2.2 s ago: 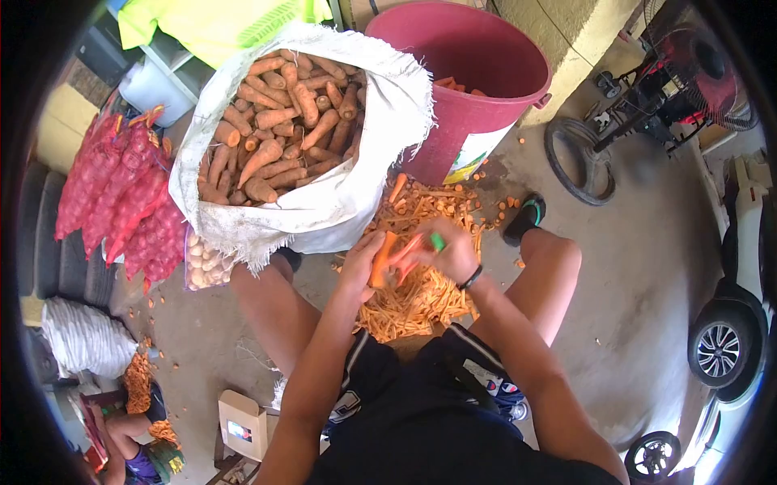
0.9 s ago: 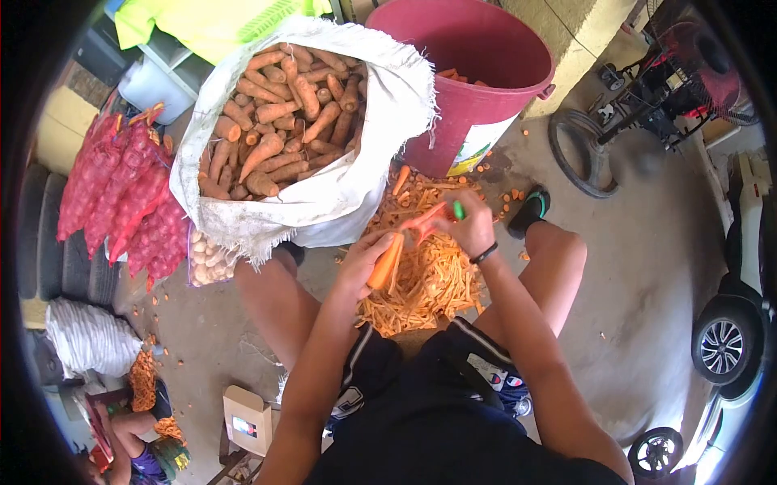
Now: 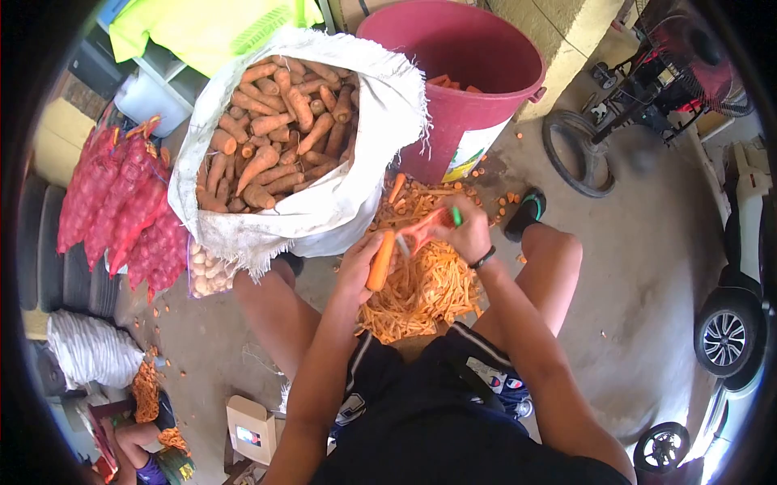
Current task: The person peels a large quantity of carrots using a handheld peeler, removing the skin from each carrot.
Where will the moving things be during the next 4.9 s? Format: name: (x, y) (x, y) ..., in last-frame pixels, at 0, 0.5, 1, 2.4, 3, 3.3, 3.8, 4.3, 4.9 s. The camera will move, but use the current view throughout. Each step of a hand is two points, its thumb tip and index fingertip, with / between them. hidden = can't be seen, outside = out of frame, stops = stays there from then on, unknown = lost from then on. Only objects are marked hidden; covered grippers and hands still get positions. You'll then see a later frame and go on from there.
orange Y-shaped peeler: (416, 233) (399, 269) (424, 241) (419, 271) (448, 283) (450, 275) (686, 461) outside (457, 255)
green-handled knife: (455, 215) (424, 250) (447, 223) (417, 250) (451, 247) (465, 244) hidden hidden (480, 249)
carrot: (381, 261) (384, 258) (375, 258) (394, 255) (386, 198) (438, 5) hidden hidden hidden
left hand: (380, 235)/(391, 236) (380, 230)/(392, 235) (364, 234)/(379, 232) (398, 248)/(401, 251) (390, 215)/(391, 209) (327, 71)/(334, 64) unknown
right hand: (425, 232)/(437, 208) (410, 254)/(418, 227) (433, 228)/(438, 210) (422, 255)/(428, 243) (447, 259)/(453, 249) (449, 255)/(461, 248) unknown

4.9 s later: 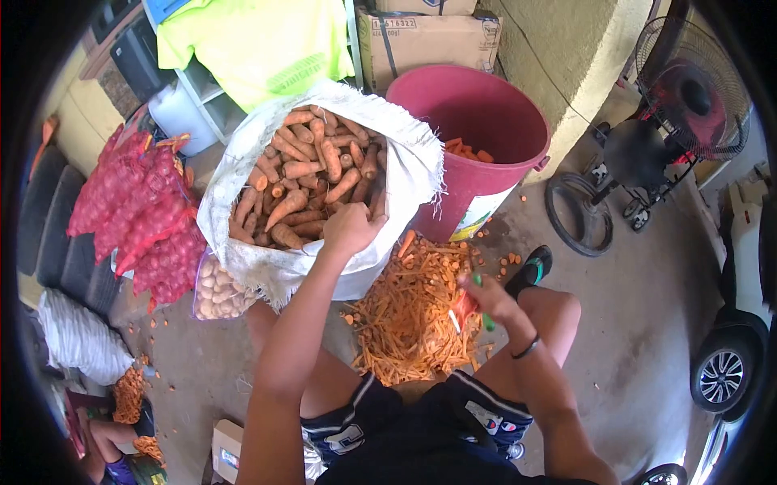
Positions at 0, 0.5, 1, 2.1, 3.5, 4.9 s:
orange Y-shaped peeler: (461, 308) (436, 325) (428, 331) (423, 287) stops
green-handled knife: (482, 303) (446, 294) (433, 296) (451, 272) (448, 273) (459, 272)
carrot: hidden (326, 216) (405, 288) (395, 299) (393, 311) (394, 304)
left hand: (385, 219)/(367, 221) (322, 198)/(327, 194) (418, 290)/(413, 283) (397, 278)/(407, 275) (396, 289)/(405, 289) (396, 282)/(406, 284)
right hand: (460, 278)/(462, 288) (433, 303)/(437, 291) (425, 299)/(428, 293) (429, 288)/(438, 265) (427, 287)/(438, 263) (431, 285)/(444, 266)

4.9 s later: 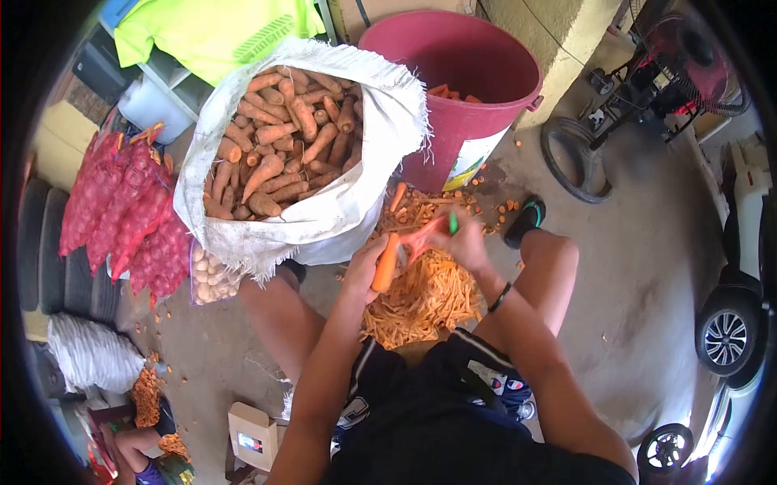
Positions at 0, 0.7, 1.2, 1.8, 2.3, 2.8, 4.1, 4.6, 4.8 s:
orange Y-shaped peeler: (418, 240) (420, 231) (425, 228) (402, 273) (428, 238) (405, 269) (433, 263) (427, 286) (426, 290)
green-handled knife: (453, 222) (454, 214) (461, 211) (427, 250) (451, 226) (424, 251) (438, 240) (433, 260) (431, 262)
carrot: (385, 263) (387, 269) (389, 268) (390, 267) (393, 261) (388, 250) (399, 255) (444, 33) (447, 65)
left hand: (384, 239)/(397, 240) (388, 243)/(400, 247) (389, 243)/(400, 246) (390, 241)/(399, 242) (379, 250)/(379, 227) (396, 250)/(398, 246) (412, 261)/(405, 255) (371, 109)/(367, 101) (353, 161)/(343, 161)
right hand: (423, 239)/(436, 217) (430, 231)/(440, 204) (431, 228)/(446, 206) (406, 268)/(415, 240) (441, 230)/(445, 217) (417, 255)/(417, 244) (439, 247)/(446, 237) (431, 270)/(436, 261) (428, 272)/(433, 262)

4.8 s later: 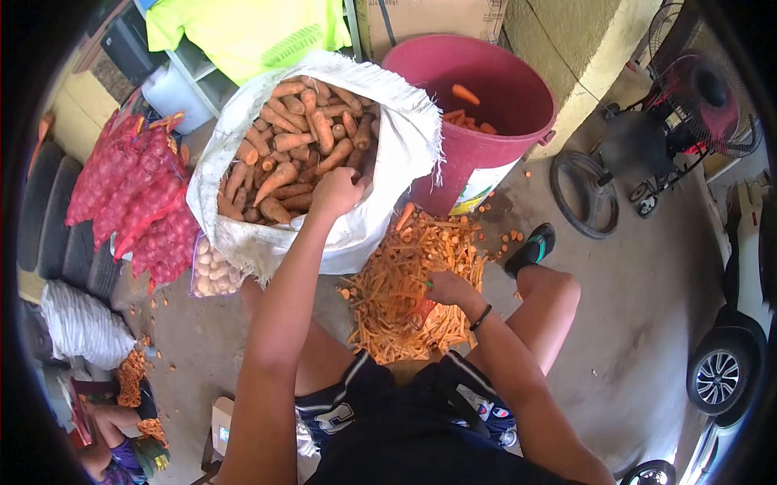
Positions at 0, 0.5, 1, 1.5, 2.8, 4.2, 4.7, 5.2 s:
orange Y-shaped peeler: (422, 310) (421, 310) (417, 294) (414, 296) (434, 247) (400, 297) (406, 286) (403, 295)
green-handled knife: (430, 284) (425, 286) (432, 267) (427, 274) (468, 235) (429, 280) (434, 272) (432, 280)
carrot: (361, 177) (347, 170) (375, 254) (401, 270) (393, 289) (387, 282) stops
left hand: (365, 179)/(356, 178) (350, 169)/(350, 170) (376, 244)/(383, 238) (409, 273)/(406, 267) (391, 269)/(401, 260) (388, 258)/(398, 254) stops
right hand: (426, 294)/(432, 284) (421, 299)/(429, 289) (423, 274)/(430, 264) (417, 277)/(421, 267) (443, 247)/(458, 230) (407, 292)/(418, 267) (412, 285)/(421, 261) (411, 285)/(425, 261)

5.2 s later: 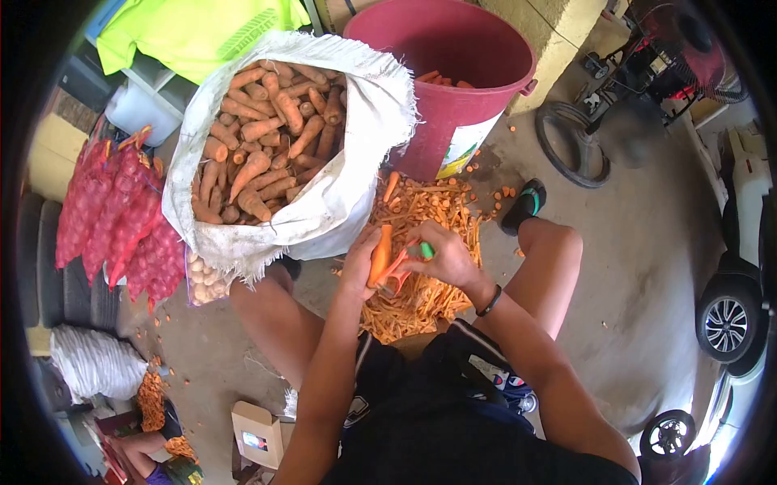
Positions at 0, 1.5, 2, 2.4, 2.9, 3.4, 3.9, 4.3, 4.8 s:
orange Y-shaped peeler: (397, 270) (421, 224) (420, 220) (416, 228) (420, 221) (414, 234) (392, 280) (397, 275) (404, 266)
green-handled knife: (426, 250) (455, 207) (456, 202) (446, 211) (453, 202) (446, 216) (419, 254) (420, 255) (428, 244)
carrot: (380, 255) (385, 270) (382, 268) (384, 270) (384, 271) (381, 265) (379, 263) (381, 264) (384, 271)
left hand: (379, 230)/(389, 225) (383, 244)/(395, 245) (381, 241)/(391, 238) (384, 240)/(393, 240) (383, 241)/(394, 242) (375, 237)/(389, 239) (376, 234)/(388, 232) (380, 234)/(393, 236) (380, 240)/(392, 242)
right hand: (404, 259)/(415, 230) (429, 222)/(443, 200) (429, 215)/(446, 192) (423, 225)/(437, 201) (425, 224)/(441, 200) (417, 234)/(430, 209) (401, 263)/(411, 233) (398, 275)/(408, 243) (406, 254)/(418, 229)

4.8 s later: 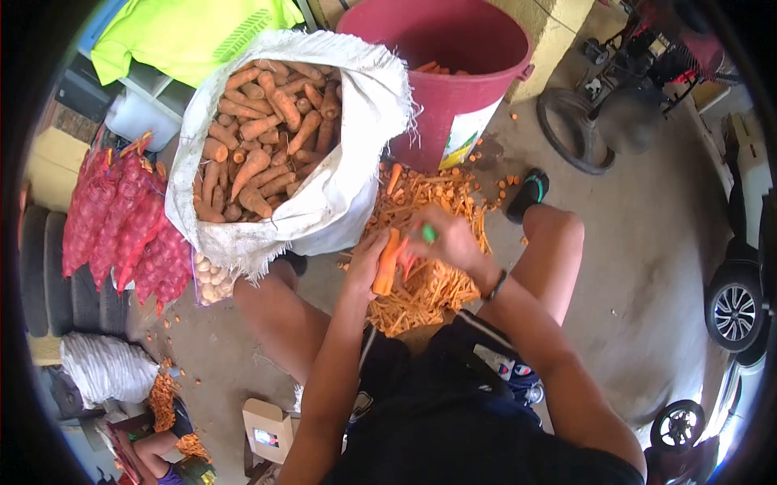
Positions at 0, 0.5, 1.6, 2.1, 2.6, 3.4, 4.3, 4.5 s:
orange Y-shaped peeler: (406, 256) (435, 223) (419, 280) (418, 287) (420, 286) (398, 265) (413, 212) (409, 221)
green-handled knife: (429, 233) (453, 201) (422, 252) (418, 257) (416, 259) (417, 234) (450, 193) (447, 202)
carrot: (386, 262) (384, 250) (381, 227) (422, 50) hidden hidden hidden hidden
carrot: (303, 132) (303, 132) (303, 132) (303, 132) (288, 133) (389, 232) (385, 253) (379, 250)
left hand: (382, 231)/(394, 233) (367, 244)/(368, 222) (391, 221)/(388, 217) (305, 90)/(296, 88) (290, 132)/(284, 128) (403, 234)/(391, 225) (379, 233)/(388, 225) (375, 231)/(385, 224)
right hand: (408, 244)/(418, 218) (442, 207)/(450, 195) (423, 258)/(429, 255) (420, 268)/(422, 260) (418, 271)/(421, 260) (406, 239)/(412, 230) (421, 208)/(435, 183) (415, 219)/(427, 193)

